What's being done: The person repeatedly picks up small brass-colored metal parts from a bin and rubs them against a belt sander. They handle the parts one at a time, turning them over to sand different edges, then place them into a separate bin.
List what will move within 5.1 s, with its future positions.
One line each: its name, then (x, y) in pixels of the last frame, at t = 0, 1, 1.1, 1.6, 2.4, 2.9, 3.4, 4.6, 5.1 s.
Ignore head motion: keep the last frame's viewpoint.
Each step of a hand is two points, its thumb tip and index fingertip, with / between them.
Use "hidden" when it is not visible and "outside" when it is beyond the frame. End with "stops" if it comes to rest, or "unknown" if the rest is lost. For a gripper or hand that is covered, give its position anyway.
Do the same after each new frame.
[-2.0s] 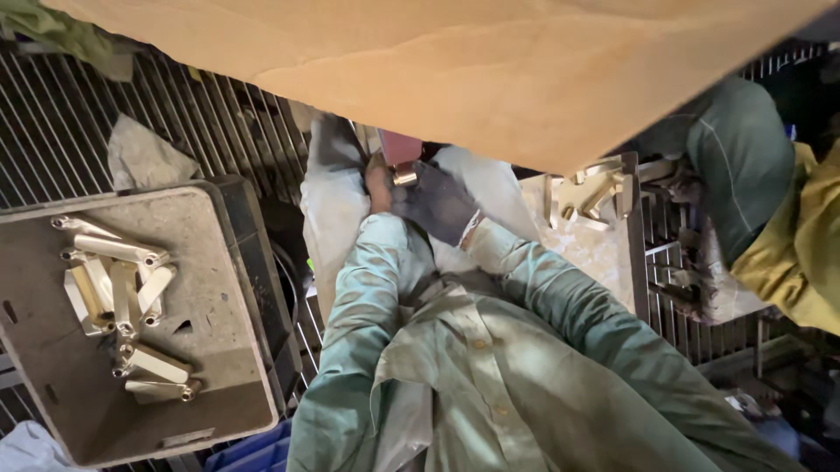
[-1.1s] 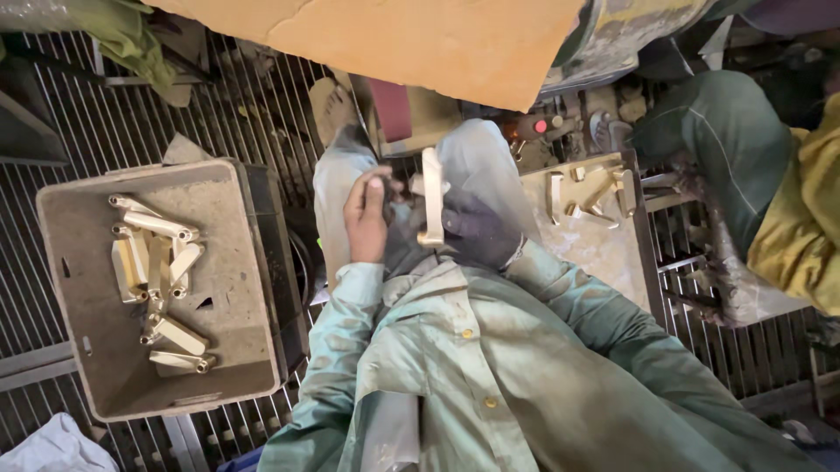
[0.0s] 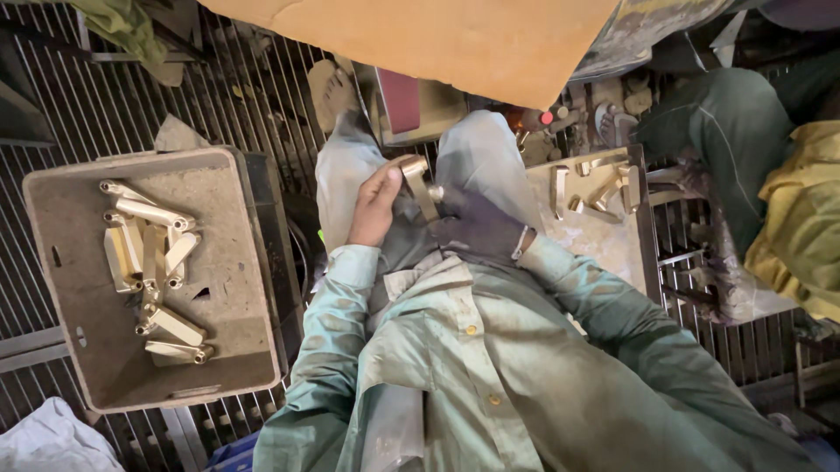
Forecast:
brass lever handle: (420, 189) (411, 163) (411, 160) (408, 159) (411, 158) (407, 166) (409, 172) (414, 159) (410, 161)
left hand: (397, 171)/(413, 162) (396, 150)/(413, 154) (397, 149)/(412, 154) (398, 132)/(411, 132) (393, 146)/(409, 138) (415, 176)/(407, 156) (423, 173)/(401, 155) (402, 145)/(408, 155) (398, 135)/(407, 143)
right hand: (433, 231)/(415, 204) (413, 184)/(412, 188) (413, 178)/(409, 179) (405, 149)/(403, 158) (419, 195)/(407, 176) (420, 219)/(426, 194) (422, 201)/(422, 179) (414, 167)/(407, 167) (407, 152)/(403, 160)

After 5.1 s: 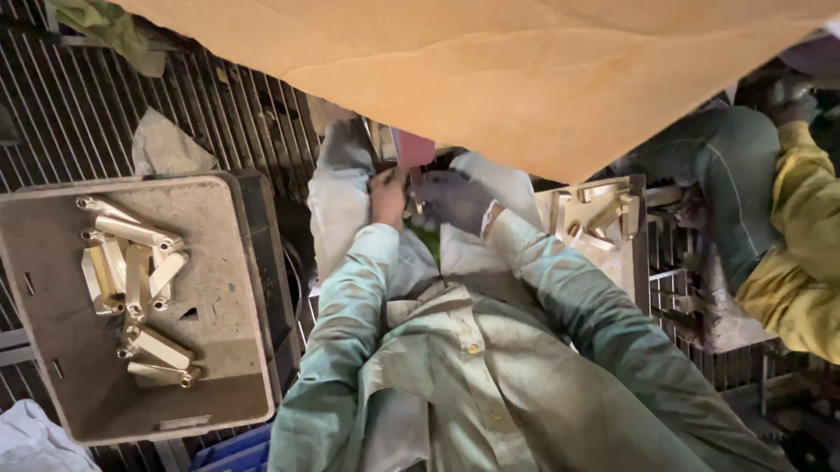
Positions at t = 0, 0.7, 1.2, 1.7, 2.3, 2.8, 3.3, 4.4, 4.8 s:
brass lever handle: (415, 190) (433, 211) (432, 238) (432, 254) (446, 220) (445, 195) (438, 169) (424, 169) (425, 177)
small dark pad: hidden (347, 221) (339, 271) (380, 220) (415, 218) (417, 200) hidden hidden hidden
left hand: (401, 159)/(410, 165) (364, 207)/(363, 205) (357, 272)/(333, 241) (392, 227)/(389, 204) (411, 187)/(424, 194) (408, 178)/(418, 170) (407, 171)/(418, 169) (410, 172)/(425, 171) (408, 187)/(423, 186)
right hand: (414, 188)/(409, 194) (430, 250)/(425, 230) (432, 280)/(422, 261) (441, 285)/(423, 268) (448, 244)/(456, 201) (451, 213)/(456, 183) (446, 186)/(453, 156) (444, 116)/(440, 103) (436, 150)/(426, 164)

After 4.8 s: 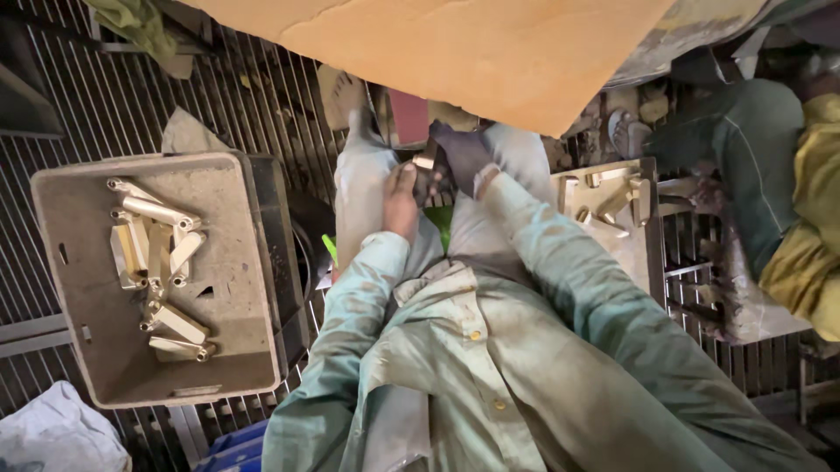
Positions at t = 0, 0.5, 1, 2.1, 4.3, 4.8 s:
brass lever handle: (427, 155) (466, 199) (473, 206) (598, 217) (583, 216) (583, 216)
brass lever handle: (180, 323) (180, 323) (180, 323) hidden hidden (396, 186)
small dark pad: hidden (411, 188) (419, 194) (359, 221) hidden hidden
left hand: (410, 165)/(425, 165) (401, 190)/(412, 171) (410, 197)/(422, 178) (371, 215)/(361, 193) unknown
right hand: (436, 127)/(427, 142) (473, 222)/(473, 195) (478, 230)/(482, 201) (618, 228)/(610, 214) (458, 225)/(458, 206) (453, 251)/(449, 211)

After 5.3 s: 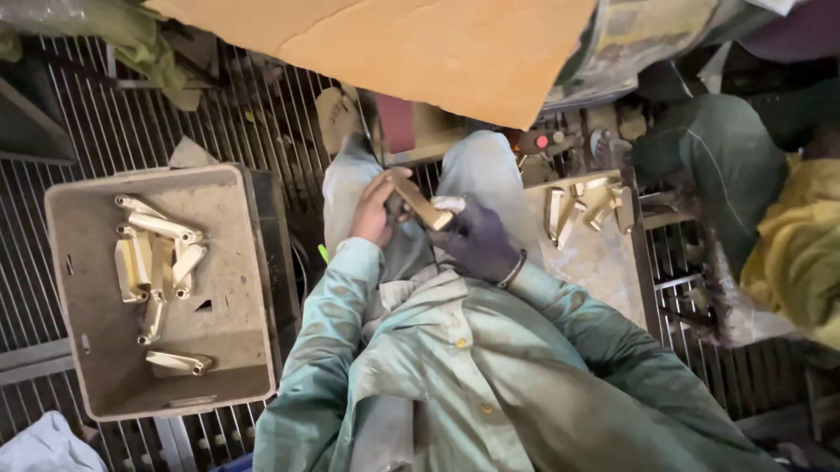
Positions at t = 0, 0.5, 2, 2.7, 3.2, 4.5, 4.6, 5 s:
brass lever handle: (419, 201) (417, 175) hidden (419, 186) (412, 212) (411, 176) (410, 175) (408, 169)
left hand: (391, 179)/(406, 173) (397, 164)/(409, 163) (396, 141)/(411, 137) (390, 158)/(399, 153) (377, 186)/(390, 168) (397, 162)/(411, 161) (398, 164)/(410, 163) (393, 158)/(410, 157)
right hand: (432, 236)/(437, 203) (419, 196)/(425, 180) (399, 158)/(406, 159) (425, 216)/(431, 190) (431, 251)/(432, 214) (423, 179)/(405, 178) (423, 179)/(405, 175) (399, 190)/(396, 174)

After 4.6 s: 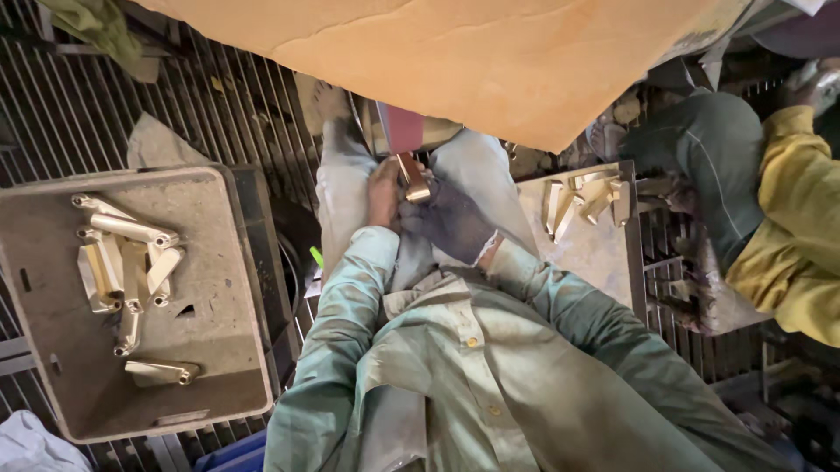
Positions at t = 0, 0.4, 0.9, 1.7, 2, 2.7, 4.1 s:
brass lever handle: (412, 177) (409, 168) (406, 164) (408, 170) (425, 218) (442, 224) (409, 171)
left hand: (396, 160)/(409, 158) (390, 152)/(408, 150) (389, 139)/(402, 135) (390, 139)/(409, 140) (403, 177)/(421, 166) (349, 246)/(338, 228) (393, 147)/(402, 147)
right hand: (431, 188)/(411, 183) (404, 198)/(399, 178) (416, 157)/(404, 156) (411, 199)/(405, 179) (427, 263)/(417, 243) (449, 267)/(420, 225) (426, 170)/(410, 167)

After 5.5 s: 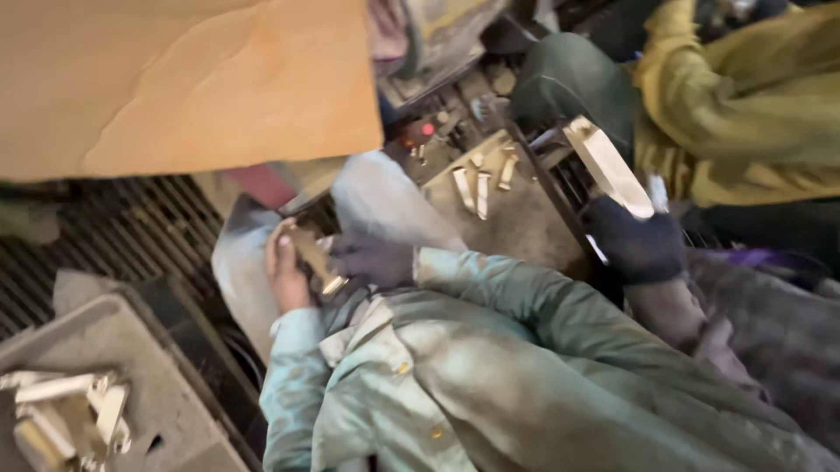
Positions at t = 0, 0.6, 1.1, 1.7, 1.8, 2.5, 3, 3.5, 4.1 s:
brass lever handle: (315, 258) (334, 230) (310, 252) (304, 266) (306, 265) (308, 250) (309, 248) (308, 250) (304, 231)
small dark pad: hidden (312, 278) (296, 279) (284, 278) (282, 278) (267, 276) (260, 314) (276, 248) hidden
left hand: (283, 238)/(289, 223) (289, 256)/(311, 259) (262, 260)/(286, 248) (263, 256)/(280, 245) (269, 254)/(286, 243) (239, 272)/(250, 261) (271, 311)/(247, 291) (276, 256)/(275, 240) (280, 222)/(295, 212)
right hand: (334, 262)/(320, 262) (338, 265)/(325, 242) (330, 267)/(319, 242) (336, 303)/(326, 282) (336, 300)/(327, 280) (331, 292)/(320, 275) (334, 287)/(319, 268) (334, 287)/(318, 268) (320, 261)/(319, 253)

